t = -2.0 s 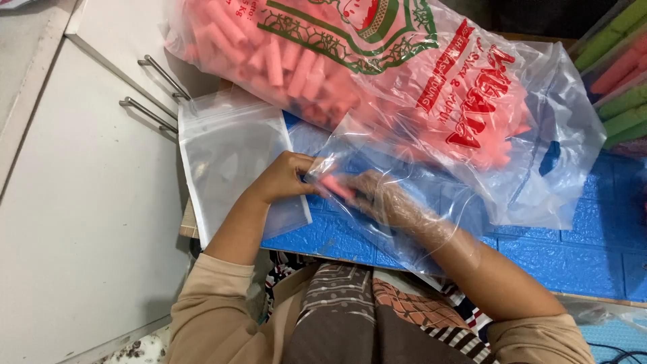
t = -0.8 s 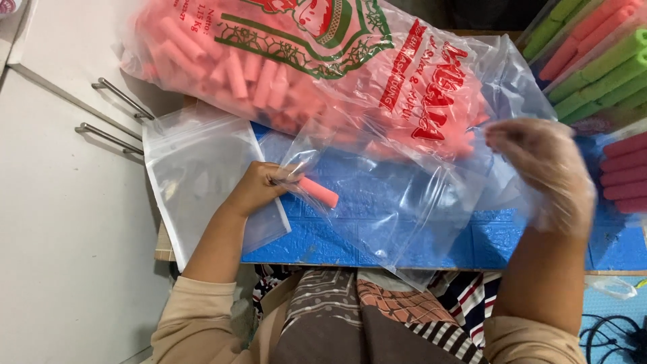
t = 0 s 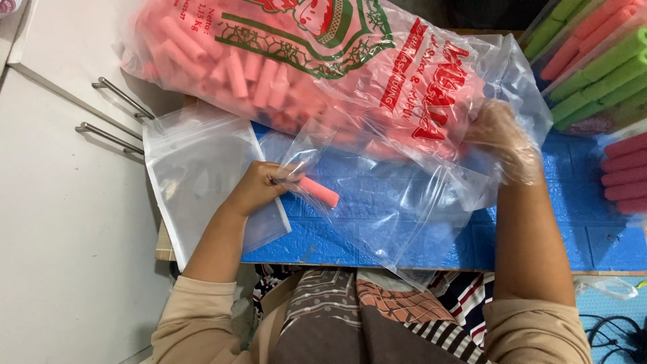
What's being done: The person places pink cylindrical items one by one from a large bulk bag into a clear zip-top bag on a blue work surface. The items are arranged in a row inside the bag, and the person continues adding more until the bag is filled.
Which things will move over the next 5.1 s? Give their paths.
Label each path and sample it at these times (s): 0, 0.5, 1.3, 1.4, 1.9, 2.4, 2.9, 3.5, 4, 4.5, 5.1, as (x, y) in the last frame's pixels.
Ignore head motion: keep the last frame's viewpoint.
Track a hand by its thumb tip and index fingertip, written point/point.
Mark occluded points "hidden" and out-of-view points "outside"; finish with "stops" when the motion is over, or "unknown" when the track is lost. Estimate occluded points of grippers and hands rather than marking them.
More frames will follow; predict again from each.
clear zip-top bag: (379, 202) (374, 200) (374, 197) (375, 197) (375, 192) (375, 189) (374, 193) (373, 194) (363, 193) stops
pink snack roll: (318, 191) (317, 187) (317, 187) (316, 187) (319, 184) (318, 186) (316, 188) (310, 198) (300, 194) (301, 191) (302, 187)
pink snack roll: hidden (527, 106) (492, 233) (491, 232) (479, 224) (403, 212) (339, 180) (320, 186) (310, 183) (308, 181) (307, 174)
left hand: (298, 188)/(303, 177) (294, 185)/(297, 173) (296, 183)/(298, 173) (296, 182)/(298, 173) (296, 177)/(301, 165) (295, 188)/(296, 176) (299, 195)/(301, 175) (290, 223)/(295, 144) (290, 212)/(284, 135) (301, 210)/(285, 129) (264, 183)/(280, 127)
right hand: (454, 128)/(461, 139) (527, 115)/(526, 91) (495, 238)/(491, 200) (490, 237)/(491, 203) (470, 231)/(473, 201) (397, 234)/(395, 213) (341, 193)/(343, 178) (341, 198)/(328, 184) (316, 197)/(298, 155) (312, 190)/(287, 167) (305, 182)/(293, 150)

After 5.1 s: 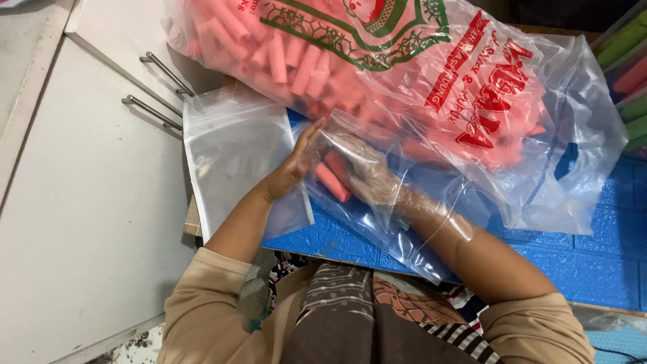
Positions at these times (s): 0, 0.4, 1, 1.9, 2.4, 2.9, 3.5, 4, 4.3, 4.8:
left hand: (296, 173)/(317, 117) (290, 132)/(319, 120) (306, 100)/(348, 112) (295, 154)/(339, 124) (306, 140)/(342, 125) (303, 142)/(337, 122) (307, 145)/(338, 123) (308, 149)/(338, 128) (305, 143)/(340, 128) (314, 136)/(336, 129)
right hand: (336, 176)/(328, 142) (337, 182)/(327, 141) (340, 181)/(332, 139) (321, 186)/(314, 141) (327, 196)/(310, 155) (326, 197)/(306, 164) (325, 197)/(308, 168) (324, 200)/(309, 166) (323, 196)/(306, 159) (324, 197)/(313, 149)

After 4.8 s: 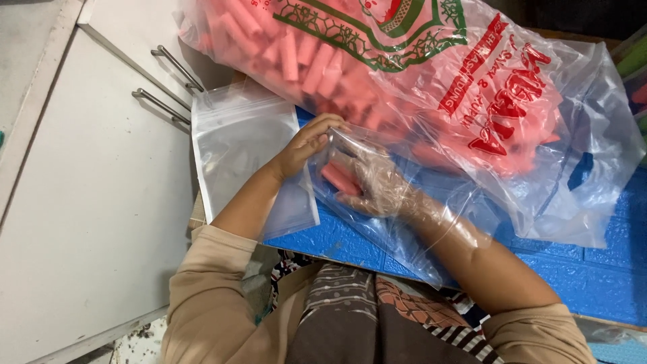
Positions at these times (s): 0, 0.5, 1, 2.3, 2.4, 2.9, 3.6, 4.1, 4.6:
clear zip-top bag: (404, 200) (409, 204) (407, 207) (406, 209) stops
left hand: (324, 136)/(346, 129) (328, 136)/(347, 132) (331, 141)/(348, 140) stops
right hand: (331, 198)/(322, 148) (346, 215)/(336, 171) (348, 198)/(334, 157) (344, 204)/(325, 169) (342, 209)/(330, 165) (380, 223)/(378, 172) (542, 258)/(519, 243) (523, 139)/(528, 137) (636, 163)/outside

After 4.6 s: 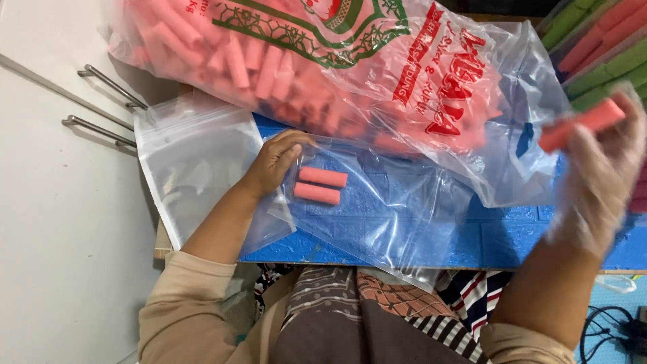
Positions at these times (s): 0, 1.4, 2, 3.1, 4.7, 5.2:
pink snack roll: (581, 125) (432, 221) (362, 189) (323, 169) stops
pink snack roll: hidden hidden hidden hidden (513, 104) (505, 255)
right hand: (569, 131)/(608, 94) (430, 240)/(426, 216) (371, 212)/(364, 202) (361, 197)/(342, 164) (507, 123)/(512, 112) (518, 264)/(486, 239)

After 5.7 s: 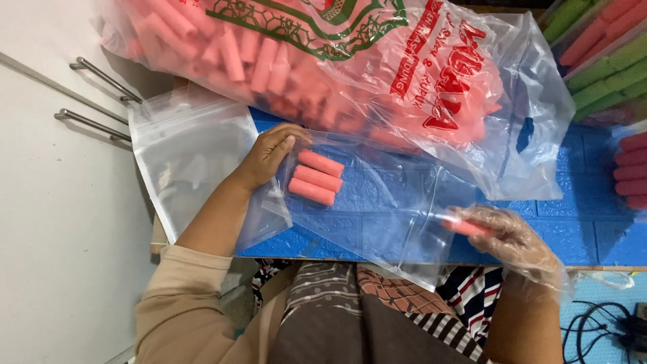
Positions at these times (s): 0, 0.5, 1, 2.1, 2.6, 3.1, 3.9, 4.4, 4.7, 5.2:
pink snack roll: (466, 226) (424, 192) (363, 169) (321, 153) stops
right hand: (471, 237)/(452, 216) (431, 207)/(419, 192) (374, 178)/(365, 162) (349, 206)/(353, 200) (338, 220)/(324, 214) (326, 207)/(322, 207) (462, 241)/(441, 235) (469, 124)/(463, 123) (472, 108)/(464, 117) (457, 106)/(466, 126)

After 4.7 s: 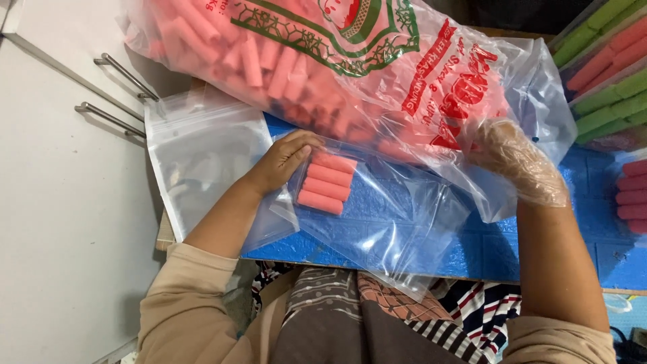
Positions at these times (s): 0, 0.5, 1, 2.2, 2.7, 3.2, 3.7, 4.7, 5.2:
pink snack roll: hidden hidden (588, 170) (427, 235) (339, 223) (317, 212) (320, 216) stops
right hand: (481, 127)/(473, 135) (467, 124)/(474, 144) (585, 171)/(587, 134) (423, 246)/(416, 223) (351, 241)/(342, 234) (339, 224)/(314, 223) (336, 233)/(316, 214) (330, 252)/(295, 209) (327, 246)/(293, 209)

